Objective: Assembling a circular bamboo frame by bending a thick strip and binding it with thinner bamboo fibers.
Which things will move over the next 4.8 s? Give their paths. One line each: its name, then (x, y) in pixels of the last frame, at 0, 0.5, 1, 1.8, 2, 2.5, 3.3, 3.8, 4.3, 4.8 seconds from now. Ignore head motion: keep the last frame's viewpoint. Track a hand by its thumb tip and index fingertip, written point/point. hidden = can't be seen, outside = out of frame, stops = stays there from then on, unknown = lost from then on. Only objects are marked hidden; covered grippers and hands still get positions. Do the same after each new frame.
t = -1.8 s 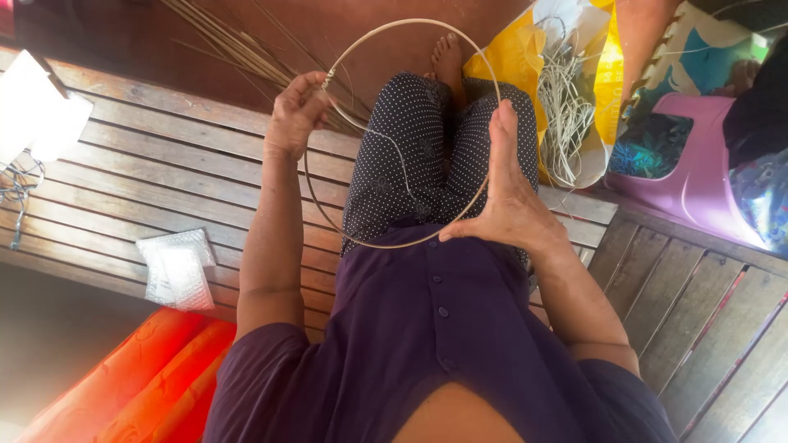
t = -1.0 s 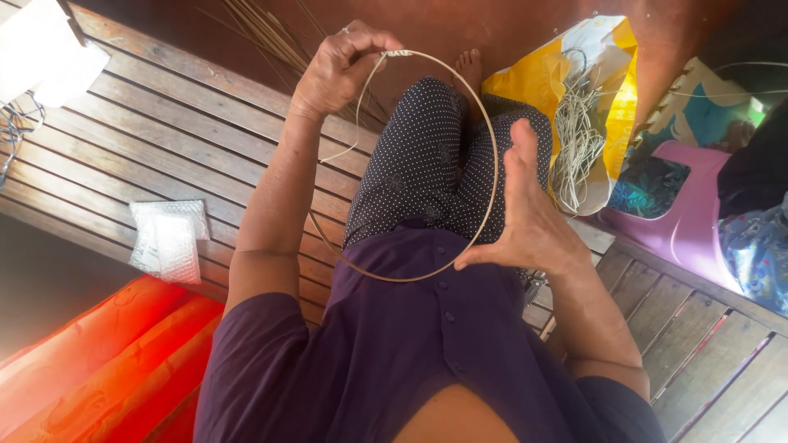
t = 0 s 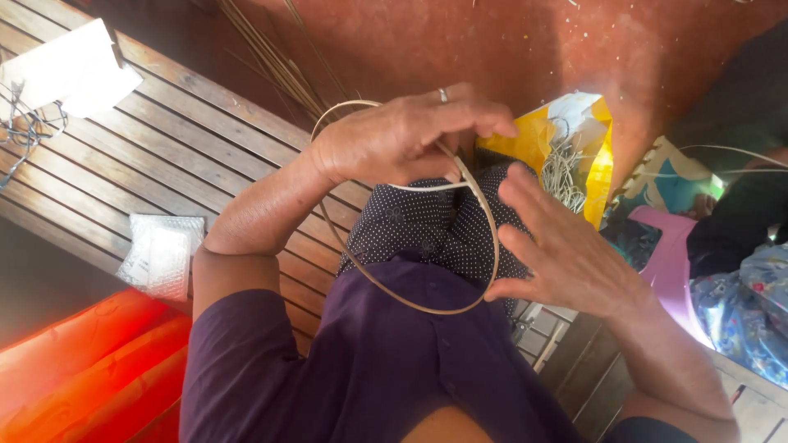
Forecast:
round bamboo hoop: (404, 207) (391, 196) (450, 144) (558, 169) (558, 185) (551, 166) (582, 165) (474, 112) (277, 117) (300, 203)
curved thin binding fiber end: (425, 188) (443, 205) (398, 171) (544, 236) (555, 258) (578, 254) (585, 256) (561, 261) (541, 391) (533, 370)
left hand: (448, 168)/(505, 125) (454, 182)/(512, 159) (346, 118)/(348, 91) (503, 183)/(519, 170) (512, 200)/(524, 191) (473, 217)/(478, 211) (502, 231)/(496, 229) (438, 164)/(435, 180) (327, 182)/(326, 182) (338, 235)/(332, 236)
right hand: (491, 289)/(495, 222) (478, 297)/(452, 213) (517, 168)/(559, 125) (519, 192)/(516, 185) (524, 213)/(519, 205) (502, 232)/(501, 231) (535, 243)/(530, 248) (533, 272)/(536, 281) (522, 345)/(521, 352) (561, 242)/(562, 231)

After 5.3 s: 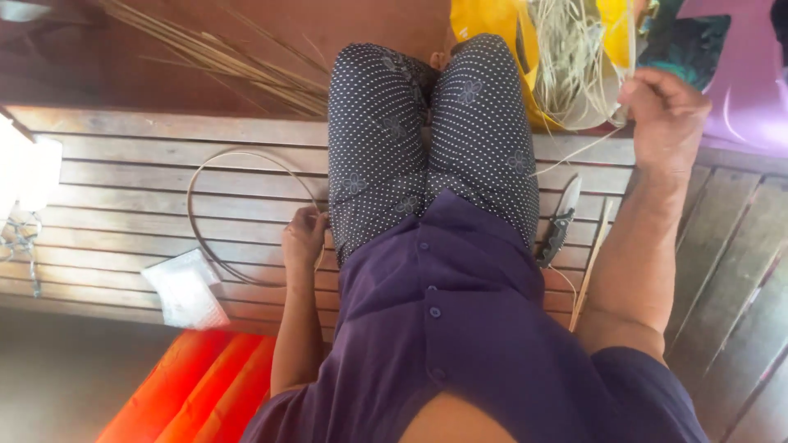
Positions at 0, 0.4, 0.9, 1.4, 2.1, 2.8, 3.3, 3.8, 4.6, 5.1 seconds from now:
bunch of thin pale bamboo fibers: (622, 55) (535, 130) (457, 110) (445, 93) (514, 1) outside outside outside hidden hidden
long thin bamboo strip: hidden hidden hidden (494, 124) (761, 245) (416, 139) (374, 140) (461, 118) (480, 87) (314, 26)
left hand: (325, 216)/(315, 213) (383, 157)/(387, 140) (433, 149)/(443, 139) (435, 128)/(446, 137) outside (248, 247)/(242, 271) (68, 115)/(53, 128) (436, 83)/(439, 65) (273, 74)/(274, 75) (305, 72)/(303, 60)
right hand: (632, 87)/(633, 72) (578, 69)/(578, 74) (508, 100)/(503, 104) (566, 95)/(542, 101) (724, 270)/(708, 253) (619, 31)/(618, 21) (604, 36)/(602, 27) (567, 59)/(555, 48) (772, 117)/(765, 104) (572, 204)/(592, 193)

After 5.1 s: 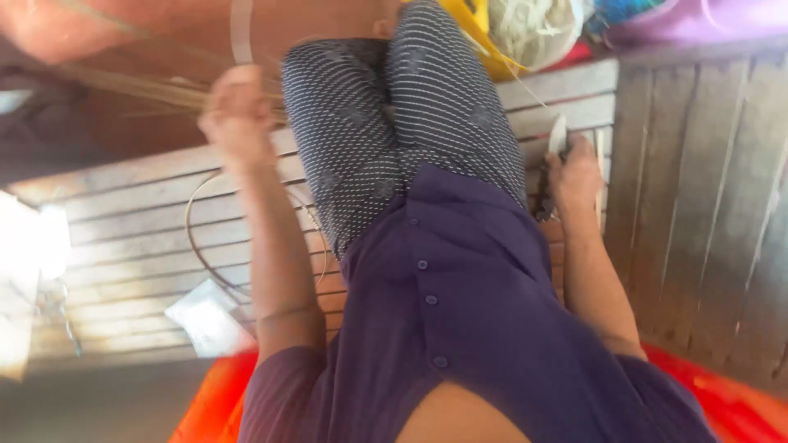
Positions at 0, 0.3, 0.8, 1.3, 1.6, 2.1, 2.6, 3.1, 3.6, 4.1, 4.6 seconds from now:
black-handled folding knife: (553, 166) (539, 155) (371, 108) (410, 123) (441, 118) (481, 130) (402, 125) (357, 108) (440, 118) (530, 76) (420, 114)
long thin bamboo strip: (243, 34) (349, 25) (407, 94) (372, 111) (358, 86) (349, 67) (280, 14) (381, 61) (336, 59) (102, 98) outside
left hand: (247, 82)/(241, 70) (323, 86)/(325, 81) (338, 124)/(346, 126) (323, 119)/(331, 123) (265, 97)/(267, 104) (173, 101)/(179, 102) (275, 82)/(268, 76) (342, 113)/(342, 113) (206, 88)/(213, 97) outside (367, 76)/(363, 43)
right hand: (552, 156)/(570, 140) (546, 141)/(550, 122) (367, 120)/(364, 99) (412, 95)/(405, 95) (462, 71)/(451, 68) (544, 40)/(524, 37) (408, 93)/(415, 100) (363, 99)/(369, 102) (482, 19)/(471, 24) outside (434, 58)/(421, 67)

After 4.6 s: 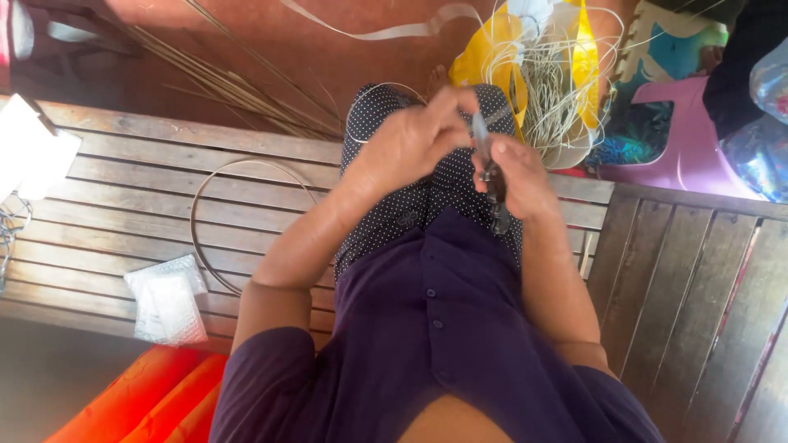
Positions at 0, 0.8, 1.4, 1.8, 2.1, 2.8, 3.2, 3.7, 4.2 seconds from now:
black-handled folding knife: (490, 170) (440, 187) (449, 187) (473, 181) (451, 160) (451, 187) (464, 185) (431, 177) (473, 190)
long thin bamboo strip: (412, 30) (443, 146) (405, 175) (387, 167) (393, 159) (395, 175) (379, 166) (442, 159) (407, 162)
left hand: (462, 129)/(473, 106) (411, 168)/(410, 166) (367, 185)/(369, 187) (287, 183)/(286, 188) (314, 164)/(299, 134) (339, 183)/(337, 185) (283, 172)/(278, 170) (423, 179)/(422, 179) (345, 154)/(344, 152)
right hand: (495, 140)/(480, 144) (424, 167)/(424, 173) (434, 162)/(435, 176) (469, 148)/(461, 158) (443, 155)/(443, 161) (438, 166)/(441, 180) (458, 158)/(458, 172) (422, 177)/(425, 181) (468, 168)/(466, 179)

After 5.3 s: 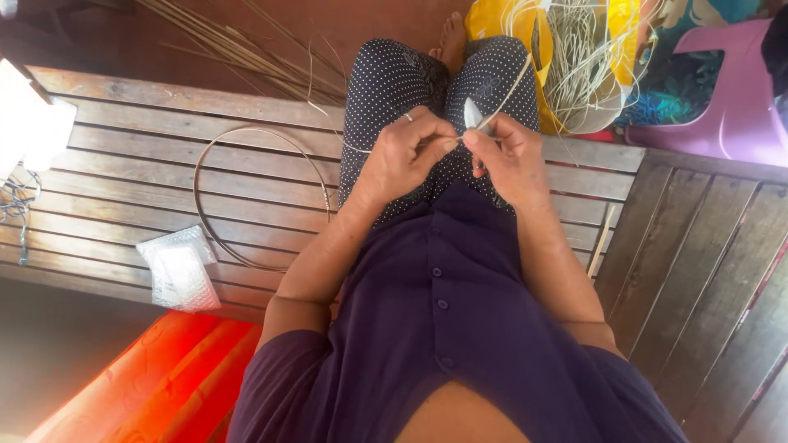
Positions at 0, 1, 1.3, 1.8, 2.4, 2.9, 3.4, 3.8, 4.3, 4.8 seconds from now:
black-handled folding knife: (478, 133) (467, 99) (587, 85) (461, 131) (488, 140) (509, 154) (486, 145) (484, 157) (491, 150) (496, 172)
long thin bamboo strip: (458, 138) (451, 114) (495, 110) (466, 98) (416, 107) (416, 111) (471, 127) (465, 134) (471, 127) (381, 91)
left hand: (453, 141)/(459, 136) (438, 122)/(441, 112) (419, 138)/(425, 132) (421, 126)/(421, 127) (344, 91)/(343, 99) (283, 65)/(275, 58) (469, 126)/(471, 129) (456, 124)/(458, 131) (455, 131)/(463, 132) (420, 93)/(433, 88)
right hand: (467, 135)/(469, 140) (464, 99)/(462, 108) (590, 73)/(590, 71) (436, 122)/(446, 123) (485, 113)/(483, 126) (511, 129)/(510, 133) (479, 122)/(478, 139) (478, 137)/(476, 148) (494, 121)/(480, 143) (493, 158)/(491, 170)

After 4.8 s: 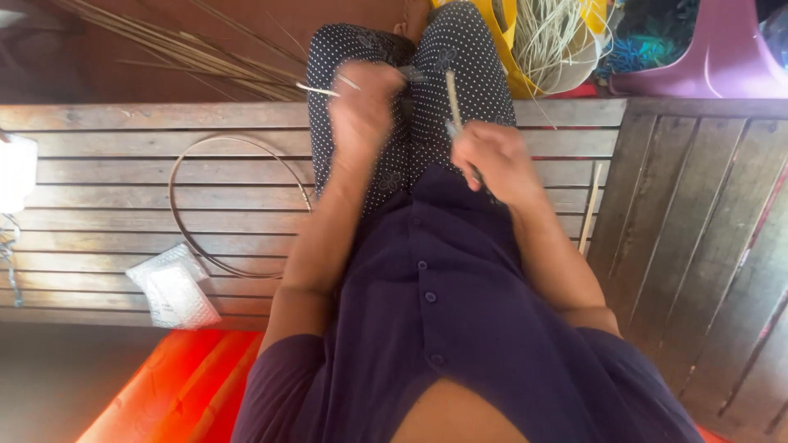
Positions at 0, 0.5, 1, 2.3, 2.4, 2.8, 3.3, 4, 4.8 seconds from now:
black-handled folding knife: (468, 158) (520, 187) (355, 111) (644, 116) (615, 156) (563, 196) (561, 188) stops
long thin bamboo strip: (339, 90) (331, 8) (384, 64) (353, 106) (328, 67) outside (502, 88) (488, 103) (438, 91)
short bamboo offcut: (453, 98) (556, 136) stops
left hand: (380, 86)/(392, 79) outside/(201, 16) (306, 104)/(309, 90) (26, 292)/(40, 294) (37, 266)/(36, 261) (22, 117)/(44, 131) (438, 143)/(436, 129) (360, 134)/(360, 127) (360, 143)/(360, 138)
right hand: (464, 143)/(464, 155) (519, 163)/(507, 176) (338, 95)/(339, 96) (647, 77)/(638, 78) (617, 130)/(611, 123) (567, 187)/(573, 185) (444, 137)/(432, 116) (661, 175)/(658, 169) unknown

